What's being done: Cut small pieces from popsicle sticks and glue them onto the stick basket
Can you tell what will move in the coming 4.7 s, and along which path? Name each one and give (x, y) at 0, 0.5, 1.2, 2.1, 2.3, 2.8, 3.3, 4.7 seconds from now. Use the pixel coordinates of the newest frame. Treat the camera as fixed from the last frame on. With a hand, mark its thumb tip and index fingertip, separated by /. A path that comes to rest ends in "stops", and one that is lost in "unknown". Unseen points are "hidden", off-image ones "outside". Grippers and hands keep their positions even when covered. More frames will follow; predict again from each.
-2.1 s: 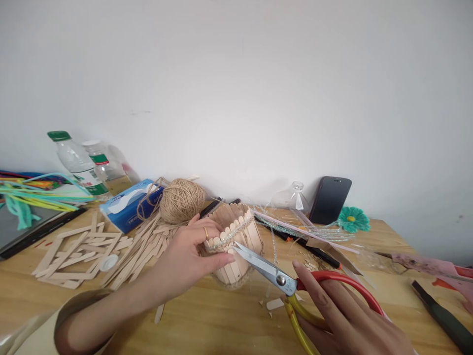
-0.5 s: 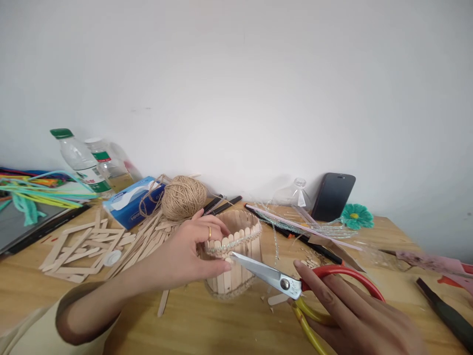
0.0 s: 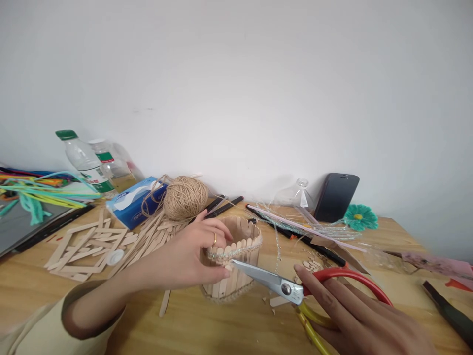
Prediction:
popsicle stick basket with twine trim: (231, 258) (232, 260) (234, 245) (240, 243) stops
scissors with red and yellow handles: (295, 293) (295, 295) (306, 282) (298, 282) stops
left hand: (227, 270)/(215, 265) (229, 275)/(215, 267) (235, 256)/(224, 256) (241, 255)/(232, 260) (241, 255)/(234, 260) (243, 255)/(233, 264) (242, 256)/(233, 265) (244, 255)/(242, 258)
right hand: (324, 305)/(303, 269) (322, 313)/(298, 272) (310, 291)/(312, 257) (315, 298)/(309, 260) (314, 297)/(307, 259) (314, 298)/(307, 261) (310, 297)/(306, 259) (306, 295)/(304, 259)

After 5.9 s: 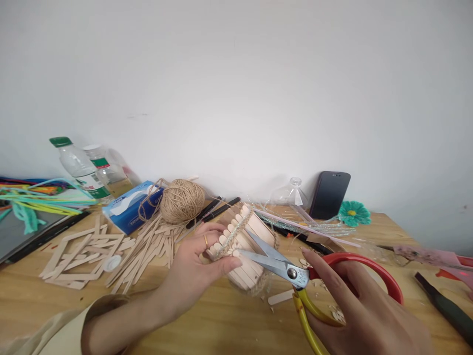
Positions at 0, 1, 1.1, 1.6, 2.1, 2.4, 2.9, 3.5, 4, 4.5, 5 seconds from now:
popsicle stick basket with twine trim: (242, 248) (247, 253) (243, 245) (233, 233) (235, 234) (239, 239) (243, 251) (260, 339) outside outside outside
scissors with red and yellow handles: (300, 277) (299, 278) (302, 276) (292, 285) (291, 285) (291, 285) (293, 286) (294, 288) (290, 292) (289, 290) (295, 291)
left hand: (240, 257)/(238, 252) (242, 261)/(240, 255) (241, 257)/(237, 252) (236, 252)/(233, 252) (237, 253)/(233, 250) (240, 255)/(233, 254) (244, 259)/(234, 262) (255, 318)/(249, 303) (251, 298)/(254, 312) (254, 304)/(255, 319) (253, 299)/(254, 314)
right hand: (318, 288)/(307, 252) (315, 287)/(305, 253) (316, 287)/(306, 251) (309, 293)/(296, 253) (308, 303)/(303, 260) (306, 303)/(299, 260) unknown

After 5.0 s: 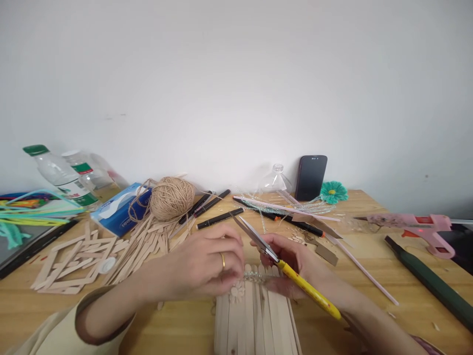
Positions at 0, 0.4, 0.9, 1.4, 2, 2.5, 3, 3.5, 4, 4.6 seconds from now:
popsicle stick basket with twine trim: (254, 314) (254, 311) (256, 315) (255, 316) (255, 315) (256, 312) (251, 303) stops
scissors with red and yellow handles: (277, 260) (278, 260) (274, 263) (274, 264) (274, 267) (278, 266) (285, 263) (283, 264) (285, 267) (287, 263)
left hand: (240, 271)/(241, 283) (237, 268)/(235, 279) (238, 282)/(235, 289) (236, 279)/(232, 285) (228, 278)/(230, 289) (222, 264)/(219, 272) (235, 287)/(238, 281) (239, 288)/(235, 286) (236, 291)/(231, 286) (235, 279)/(234, 275)
right hand: (266, 287)/(260, 257) (269, 287)/(263, 259) (265, 288)/(254, 259) (266, 292)/(251, 260) (266, 289)/(248, 259) (268, 287)/(253, 256) (267, 282)/(259, 250) stops

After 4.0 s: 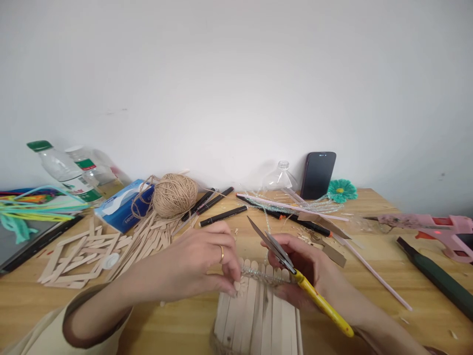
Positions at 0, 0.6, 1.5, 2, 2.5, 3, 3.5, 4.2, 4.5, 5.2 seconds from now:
popsicle stick basket with twine trim: (257, 310) (258, 306) (258, 301) (258, 301) (256, 301) (256, 301) (258, 302) (257, 301) stops
left hand: (241, 293)/(235, 288) (239, 280)/(239, 276) (239, 273)/(235, 278) (239, 271)/(238, 276) (237, 267)/(236, 273) (234, 263)/(234, 268) (237, 265)/(235, 263) (238, 261)/(247, 260) (240, 253)/(251, 257) (241, 254)/(250, 258)
right hand: (273, 289)/(265, 252) (273, 283)/(267, 251) (274, 279)/(270, 245) (275, 278)/(269, 245) (271, 278)/(266, 244) (275, 281)/(270, 247) (275, 280)/(269, 245) (275, 276)/(270, 244) stops

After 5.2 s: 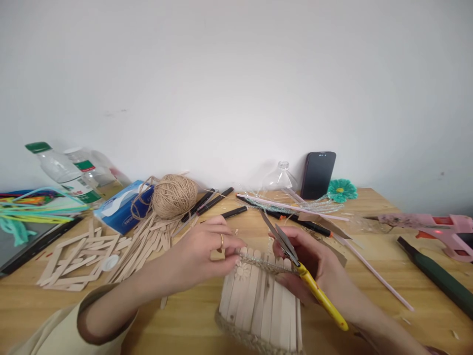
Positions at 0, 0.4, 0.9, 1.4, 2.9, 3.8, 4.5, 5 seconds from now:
left hand: (241, 255)/(250, 259) (240, 260)/(247, 261) (239, 255)/(248, 261) (240, 258)/(249, 255) (238, 252)/(242, 253) (233, 263)/(229, 266) (231, 253)/(227, 263) (231, 254)/(228, 264)

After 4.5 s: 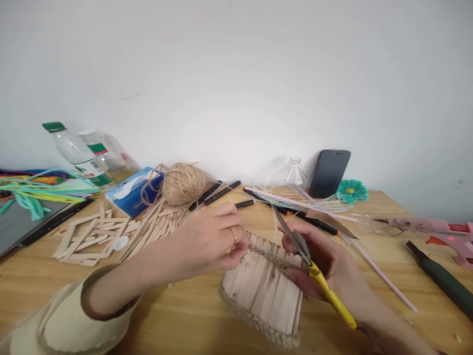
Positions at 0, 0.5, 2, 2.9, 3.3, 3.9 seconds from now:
scissors with red and yellow handles: (308, 262) (308, 261) (312, 258) (309, 254) stops
left hand: (244, 242)/(239, 251) (244, 243)/(240, 252) (242, 242)/(244, 235) (248, 258)/(250, 236) (248, 259)/(251, 239) (249, 260)/(250, 242)

